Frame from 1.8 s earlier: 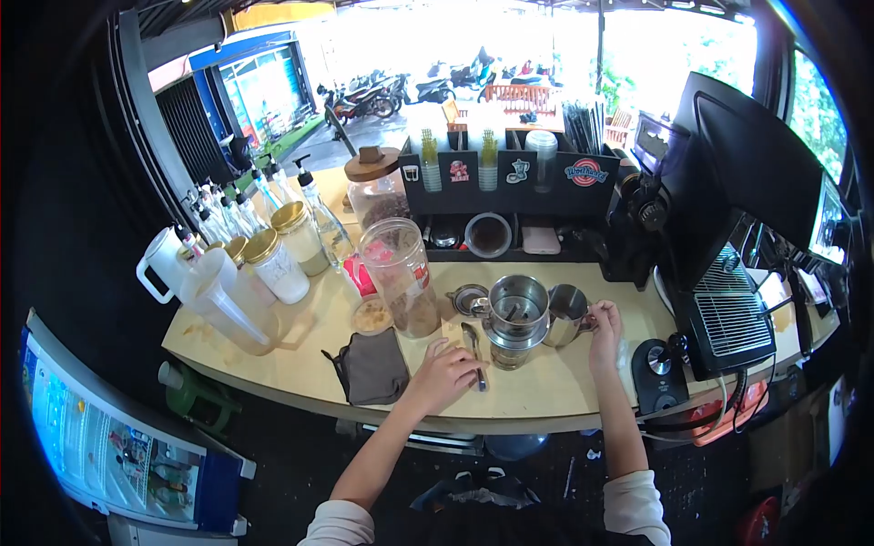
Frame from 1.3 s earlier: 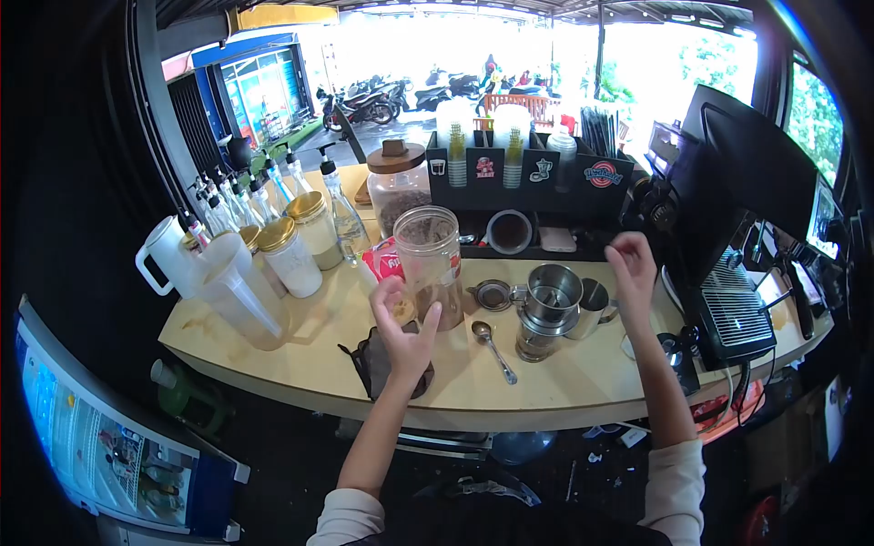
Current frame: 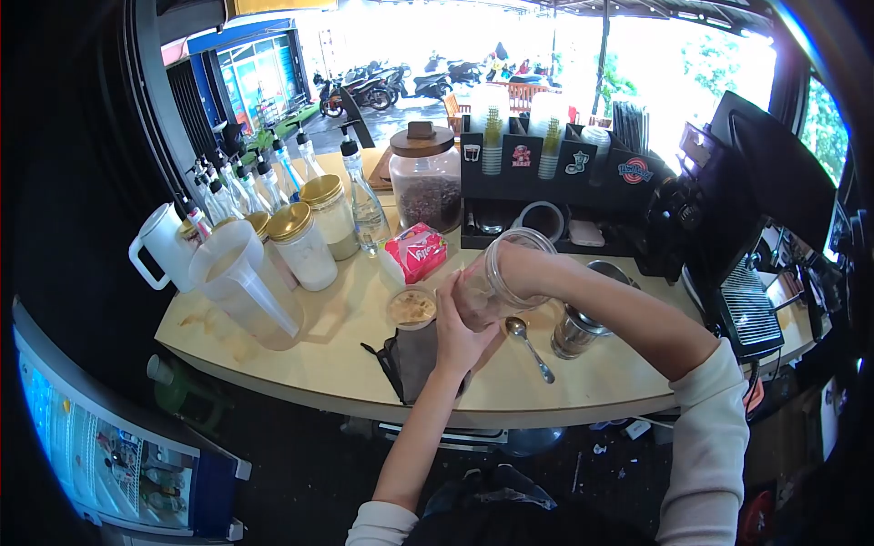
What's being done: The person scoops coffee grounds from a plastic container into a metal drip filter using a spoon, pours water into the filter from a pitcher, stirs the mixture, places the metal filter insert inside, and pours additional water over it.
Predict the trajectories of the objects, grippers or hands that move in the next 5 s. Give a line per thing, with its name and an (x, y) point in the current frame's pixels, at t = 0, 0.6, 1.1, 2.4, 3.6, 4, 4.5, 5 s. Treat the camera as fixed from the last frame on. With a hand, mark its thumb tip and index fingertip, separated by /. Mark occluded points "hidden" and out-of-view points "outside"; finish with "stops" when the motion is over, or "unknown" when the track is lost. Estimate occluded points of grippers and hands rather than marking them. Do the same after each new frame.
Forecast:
clear plastic coffee container: (497, 280) (498, 279) (491, 284) (481, 280) (462, 264) stops
white plastic scoop: hidden hidden hidden (515, 270) (641, 274) (640, 266) (648, 278) (642, 288)
right hand: (496, 313)/(486, 306) (496, 310)/(475, 289) (515, 292)/(501, 287) (544, 267)/(527, 263) (666, 285)/(658, 277) (662, 280)/(655, 269) (670, 291)/(664, 280) (666, 307)/(660, 290)

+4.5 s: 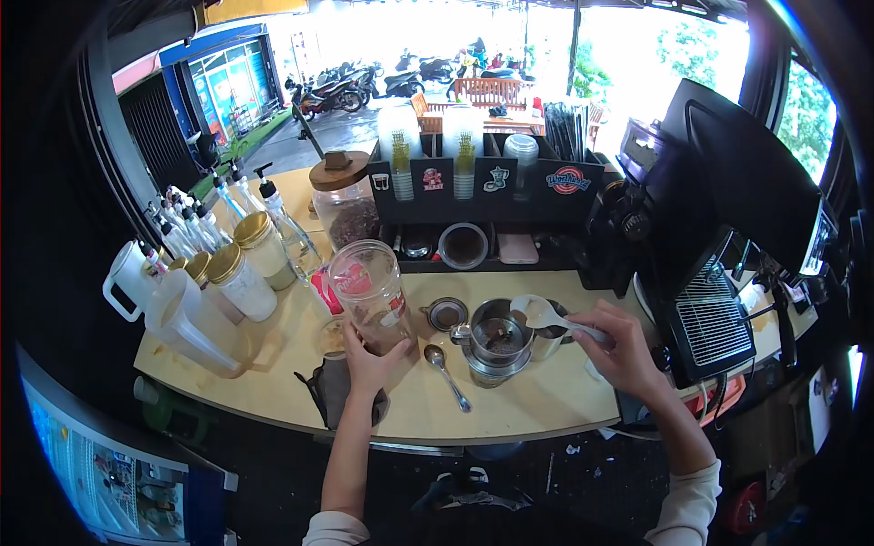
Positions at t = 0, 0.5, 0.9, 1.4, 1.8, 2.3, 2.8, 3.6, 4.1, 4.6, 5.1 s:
white plastic scoop: (552, 318) (542, 330) (541, 332) (375, 263) hidden hidden hidden hidden hidden hidden hidden
small steel pitcher: (549, 334) (549, 334) (549, 334) (548, 333) (547, 331) (546, 330) (568, 315) (554, 297) (544, 297) stops
left hand: (406, 342)/(358, 308) (407, 343)/(357, 308) (406, 343)/(357, 309) (408, 344)/(350, 310) (403, 342)/(350, 307) (493, 361)/(459, 310) (506, 370)/(483, 315) stops
right hand: (580, 332)/(573, 319) (572, 350)/(563, 332) (573, 353)/(564, 336) (440, 265)/(412, 251) (471, 278)/(448, 266) (573, 321)/(569, 324) (599, 298)/(601, 312) (563, 263)/(588, 266) (547, 267)/(574, 264) stops

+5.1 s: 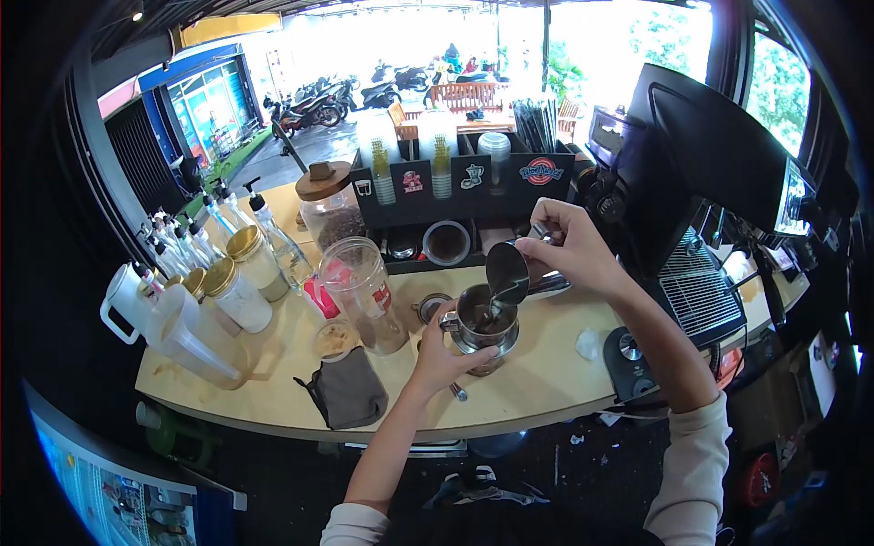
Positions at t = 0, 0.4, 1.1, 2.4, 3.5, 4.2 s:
metal spoon: (456, 390) (456, 390) (456, 390) (444, 371) (477, 317) (513, 307)
small steel pitcher: (516, 270) (516, 266) (523, 256) (548, 286) (551, 325) (551, 325)
right hand: (519, 244)/(544, 239) (517, 239)/(540, 236) (523, 227)/(547, 224) (569, 256)/(583, 267) (504, 374)/(493, 343) (524, 306)/(520, 299)

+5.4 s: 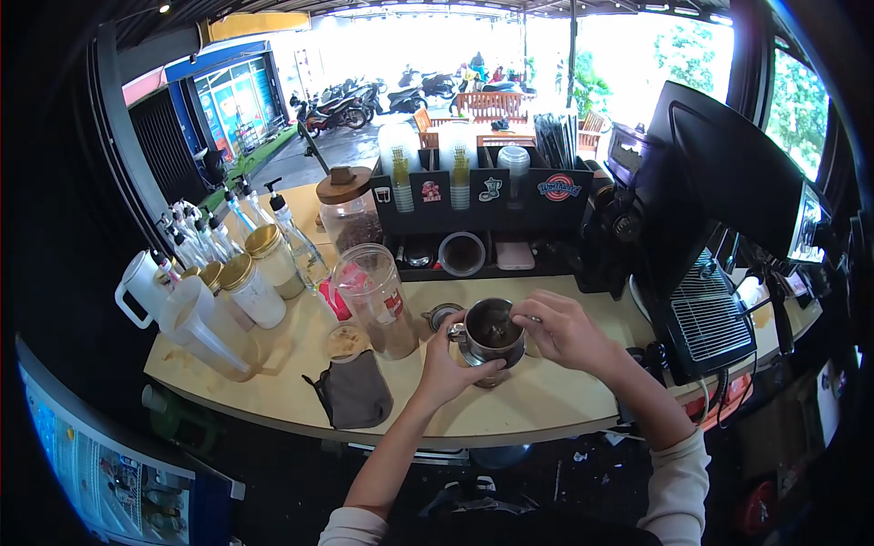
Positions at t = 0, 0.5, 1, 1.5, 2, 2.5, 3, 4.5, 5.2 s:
left hand: (501, 365)/(470, 314) (502, 366)/(471, 314) (501, 365)/(469, 315) (502, 365)/(470, 316) (501, 365)/(471, 316) (502, 365)/(472, 315) (491, 367)/(474, 309) (500, 363)/(465, 293) (502, 367)/(475, 294)

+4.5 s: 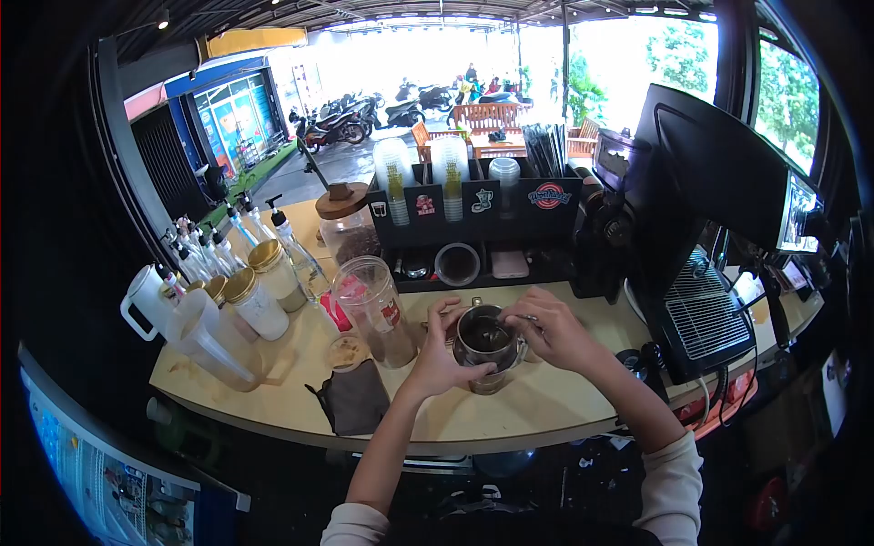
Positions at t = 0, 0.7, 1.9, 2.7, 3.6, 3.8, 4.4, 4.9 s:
metal spoon: (507, 321) (507, 316) (505, 323) (505, 323) (497, 311) (490, 314) (486, 305) (486, 300)
metal drip filter: (485, 339) (482, 336) (482, 336) (485, 327) (483, 331) (482, 332) (479, 331) (466, 322)
left hand: (493, 367)/(457, 300) (495, 371)/(467, 301) (506, 362)/(476, 315) (495, 360)/(481, 296) (488, 363)/(484, 296) (487, 361)/(482, 295) (483, 363)/(476, 294) (487, 352)/(457, 290)
right hand: (510, 321)/(508, 319) (511, 316)/(505, 313) (508, 328)/(505, 319) (515, 333)/(507, 324) (506, 315)/(499, 313) (493, 322)/(488, 319) (488, 312)/(491, 309) (483, 305)/(482, 304)

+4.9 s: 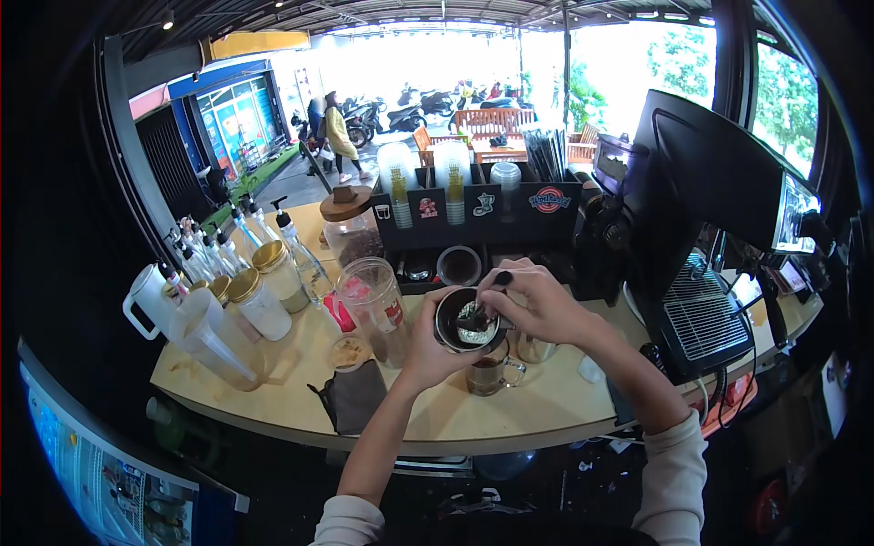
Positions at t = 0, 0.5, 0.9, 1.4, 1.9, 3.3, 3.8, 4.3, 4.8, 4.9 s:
metal spoon: (488, 299) (497, 309) (503, 309) (503, 308) (498, 303) (502, 312) (506, 306) (514, 305) (512, 307) (507, 312)
metal drip filter: (468, 321) (475, 318) (480, 327) (483, 325) (481, 322) (486, 327) (490, 326) (492, 319) (487, 319) (485, 321)
left hand: (488, 350)/(459, 290) (500, 338)/(462, 291) (493, 357)/(476, 298) (509, 348)/(475, 298) (497, 352)/(470, 291) (512, 346)/(468, 283) (502, 354)/(473, 283) (508, 346)/(475, 277) (489, 355)/(478, 274) (488, 355)/(478, 276)
right hand: (485, 304)/(484, 302) (495, 312)/(493, 313) (502, 314)/(499, 314) (501, 309)/(498, 314) (501, 297)/(494, 307) (504, 308)/(499, 315) (502, 300)/(496, 308) (515, 300)/(506, 308) (514, 307)/(508, 312) (511, 313)/(505, 316)

